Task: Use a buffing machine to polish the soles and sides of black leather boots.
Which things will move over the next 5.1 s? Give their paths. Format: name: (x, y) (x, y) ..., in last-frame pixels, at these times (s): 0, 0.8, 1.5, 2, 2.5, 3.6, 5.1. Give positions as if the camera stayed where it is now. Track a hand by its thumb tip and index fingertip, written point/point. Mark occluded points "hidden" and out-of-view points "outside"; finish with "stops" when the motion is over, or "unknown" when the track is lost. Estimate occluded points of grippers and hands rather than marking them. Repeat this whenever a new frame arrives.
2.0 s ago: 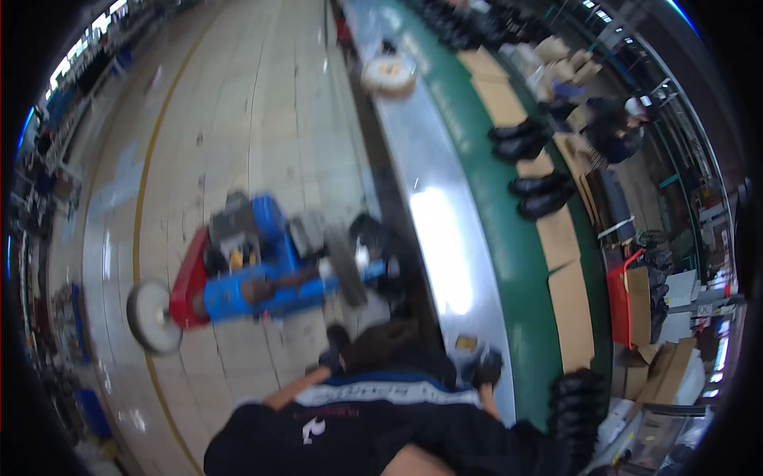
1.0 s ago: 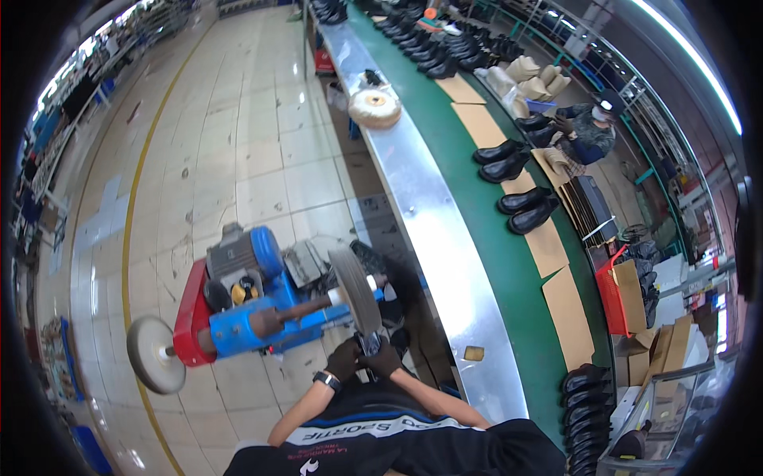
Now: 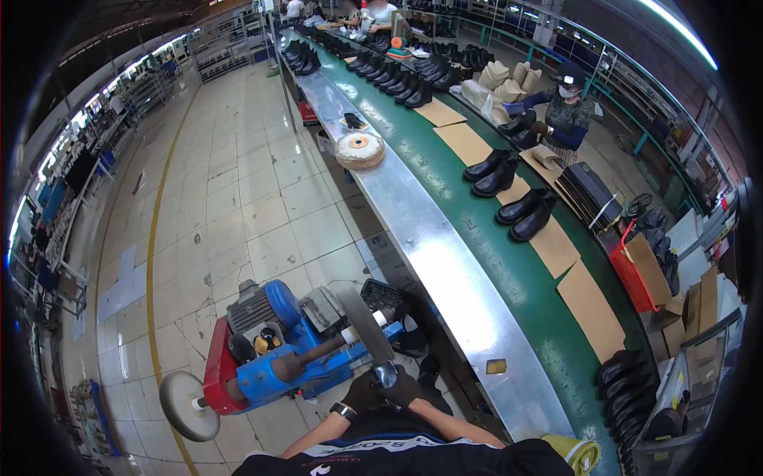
black smartphone: (386, 375) (540, 398) (536, 402) stops
black leather ankle boot: (533, 220) (533, 220) (544, 221) (486, 300) (455, 391) (409, 404) (406, 377)
left hand: (388, 394)/(383, 381) (331, 379)/(344, 355) (441, 320)/(449, 312) (424, 279)/(449, 275) (398, 363)/(424, 361) (382, 363)/(399, 360) (411, 328)/(405, 334)
right hand: (375, 393)/(393, 372) (535, 400)/(549, 402) (548, 224)/(553, 229) (530, 338)/(553, 310) (479, 416)/(471, 402) (428, 419)/(409, 385) (408, 395)/(402, 392)

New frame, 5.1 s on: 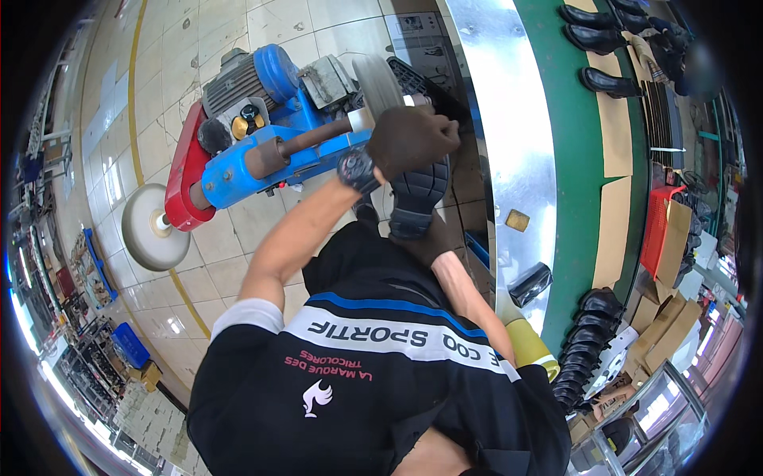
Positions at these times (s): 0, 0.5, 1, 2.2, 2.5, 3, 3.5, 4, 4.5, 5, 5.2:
black leather ankle boot: (417, 190) (412, 198) (406, 201) (419, 218) (416, 204) (414, 208) (401, 182) (508, 217) (614, 279) (601, 285) (601, 285)
left hand: (448, 128)/(436, 133) (434, 287)/(441, 277) (383, 163)/(390, 156) (405, 165)/(407, 151) (402, 165)/(402, 149) (382, 170)/(393, 161) (380, 172)/(386, 160) (457, 206)/(465, 195) (501, 151)/(508, 154) (431, 149)/(428, 152) (446, 145)/(441, 150)
right hand: (410, 212)/(402, 203) (408, 219)/(398, 212) (404, 188)/(386, 194) (426, 238)/(425, 208) (433, 211)/(412, 204) (451, 214)/(413, 211) (424, 172)/(399, 172) (504, 234)/(508, 220) (591, 286)/(593, 281) (580, 191)/(580, 192) (581, 74)/(589, 97)

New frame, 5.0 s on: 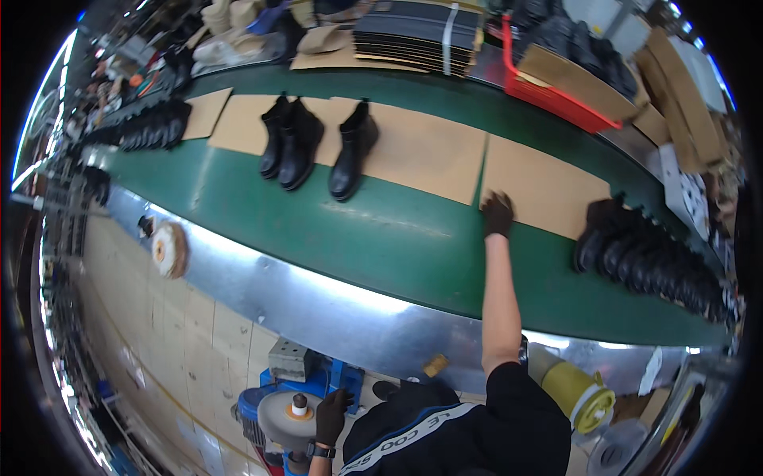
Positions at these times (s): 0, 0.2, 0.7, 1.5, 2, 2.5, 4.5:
black leather ankle boot: (353, 150) (350, 150) (306, 324) (363, 439) (361, 431) (349, 454) (330, 475)
left hand: (340, 400)/(345, 394) (340, 394)/(346, 389) (335, 335)/(307, 317) (348, 390)/(354, 372) (335, 389)/(348, 371) (348, 387)/(359, 375) (319, 446)/(316, 434)
right hand: (485, 198)/(487, 193) (340, 153)/(378, 137) (340, 328)/(341, 288) (400, 415)/(399, 410) (388, 403)/(386, 397) (382, 433)/(355, 423) (411, 431)/(390, 409)

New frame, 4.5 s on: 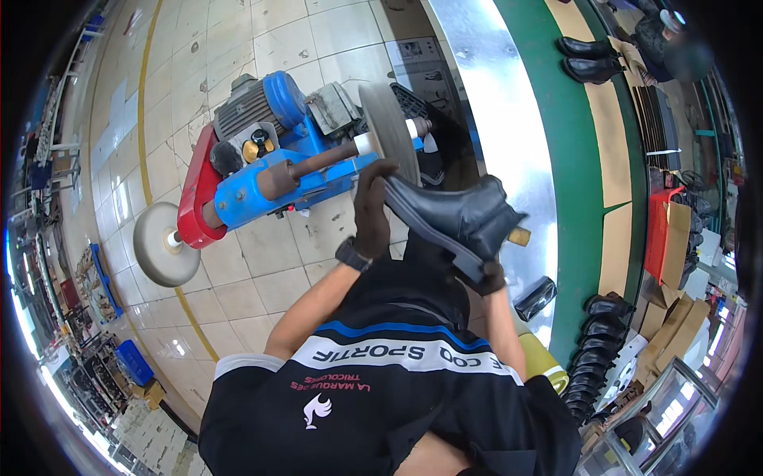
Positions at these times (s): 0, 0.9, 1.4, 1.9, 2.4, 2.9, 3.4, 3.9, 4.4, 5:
black leather ankle boot: (455, 221) (420, 208) (393, 213) (401, 231) (421, 230) (420, 236) (407, 243) (432, 236) (440, 218) (589, 260)
left hand: (391, 183)/(396, 171) (358, 173)/(359, 167) (390, 140)/(389, 137) (465, 235)/(463, 228) (382, 193)/(396, 194) (384, 197)/(401, 199) (377, 210)/(367, 194) (415, 197)/(417, 181) (402, 203)/(404, 181) (547, 232)/(552, 217)
right hand: (484, 266)/(458, 232) (451, 223)/(442, 212) (423, 216)/(401, 213) (385, 243)/(393, 224) (420, 226)/(408, 224) (419, 243)/(434, 218) (427, 261)/(423, 213) (459, 249)/(427, 227) (461, 226)/(426, 210) (532, 286)/(546, 276)

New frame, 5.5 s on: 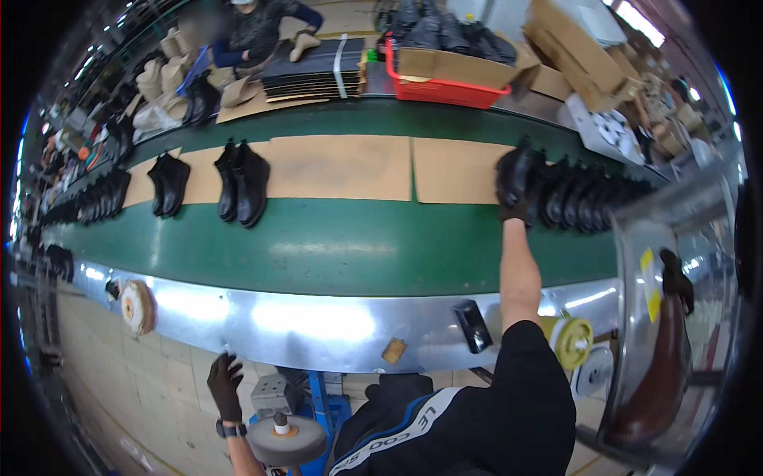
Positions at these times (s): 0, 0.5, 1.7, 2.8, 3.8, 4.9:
black leather ankle boot: (515, 176) (495, 189) stops
black leather ankle boot: (252, 184) (252, 184) (369, 318) (383, 353) (369, 352) (346, 401)
left hand: (215, 374)/(219, 366) outside (296, 403)/(278, 391) (311, 413)/(313, 397) (316, 406)/(319, 392) (390, 428)/(385, 424)
right hand: (490, 191)/(492, 189) (364, 186)/(363, 179) (352, 342)/(324, 308) (385, 418)/(372, 405) (352, 412)/(352, 408) (361, 440)/(341, 435)

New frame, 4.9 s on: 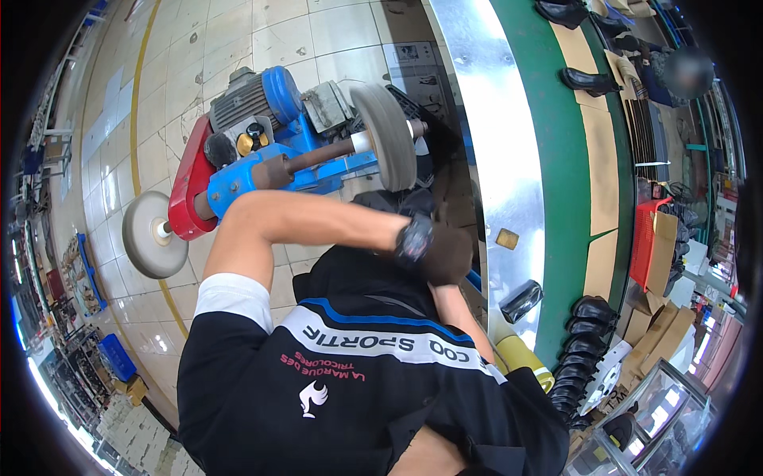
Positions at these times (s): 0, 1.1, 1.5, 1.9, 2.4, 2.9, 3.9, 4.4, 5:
black leather ankle boot: (399, 205) (415, 243) (423, 239) (427, 225) (418, 230) (406, 208) (549, 264) (604, 295) (602, 282)
left hand: (446, 275)/(447, 268) (381, 196)/(379, 198) (404, 202)/(410, 198) (409, 191)/(407, 173) (392, 196)/(392, 182) (383, 200)/(396, 188) (497, 192)/(504, 196) (494, 135)/(494, 148) (455, 181)/(450, 192)
right hand: (388, 238)/(394, 214) (414, 241)/(417, 220) (435, 253)/(426, 222) (442, 235)/(420, 223) (451, 238)/(410, 227) (437, 207)/(402, 202) (540, 288)/(546, 284) (583, 304)/(583, 299) (554, 242)/(558, 249)

